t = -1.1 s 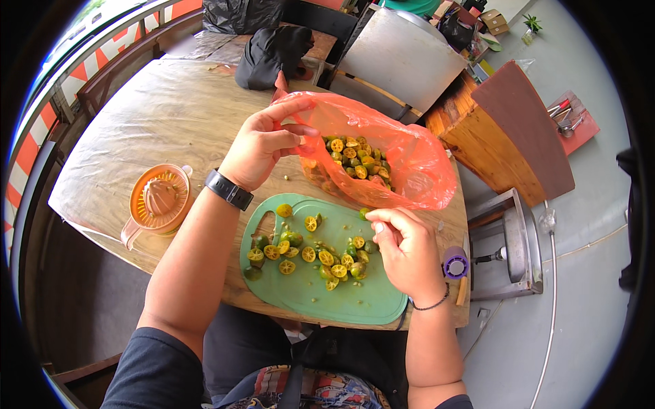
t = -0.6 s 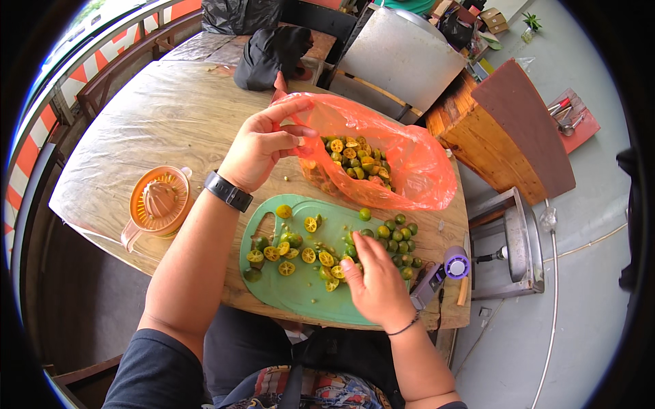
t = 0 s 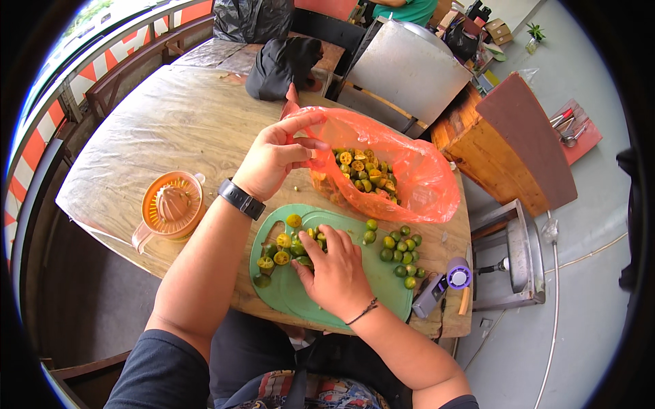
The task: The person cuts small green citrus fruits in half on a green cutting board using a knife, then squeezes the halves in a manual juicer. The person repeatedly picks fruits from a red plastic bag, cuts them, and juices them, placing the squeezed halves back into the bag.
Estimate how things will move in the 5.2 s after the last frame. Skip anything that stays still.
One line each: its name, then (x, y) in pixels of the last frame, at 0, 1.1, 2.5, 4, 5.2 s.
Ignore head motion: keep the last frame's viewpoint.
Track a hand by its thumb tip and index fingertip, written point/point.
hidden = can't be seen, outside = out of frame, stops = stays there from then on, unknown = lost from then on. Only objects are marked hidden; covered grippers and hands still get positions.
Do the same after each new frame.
handful of squeezed citrus halves: (312, 242) (375, 179) hidden hidden hidden
right hand: (297, 268)/(306, 233) (370, 186)/(373, 160) (306, 268)/(302, 254) (348, 285)/(338, 260) (352, 226)/(366, 236)

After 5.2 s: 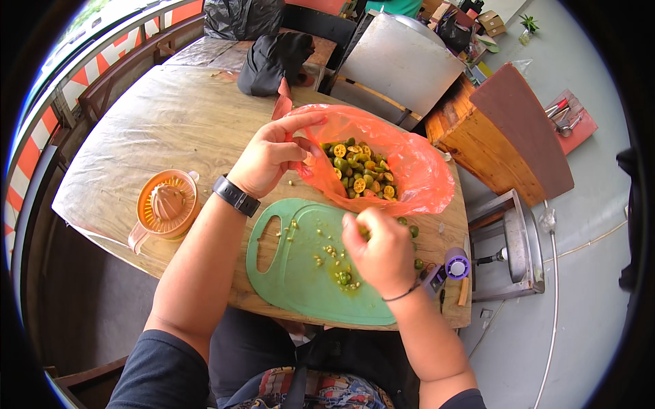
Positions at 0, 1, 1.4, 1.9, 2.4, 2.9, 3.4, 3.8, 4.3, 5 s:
red plastic bag: (370, 162) (370, 162) (355, 160) (369, 166) stops
left hand: (302, 153)/(325, 116) (293, 157)/(323, 117) (290, 155)/(322, 119) (279, 133)/(289, 102) (235, 200)/(230, 158) (157, 335)/(120, 297) unknown
right hand: (347, 219)/(362, 228) (345, 272)/(342, 262) (398, 177)/(403, 155) (518, 303)/(524, 291) (478, 357)/(480, 353) (401, 327)/(389, 332) (383, 317)/(375, 318) (368, 329)/(365, 323) (374, 333)/(372, 329) (372, 329)/(377, 326)

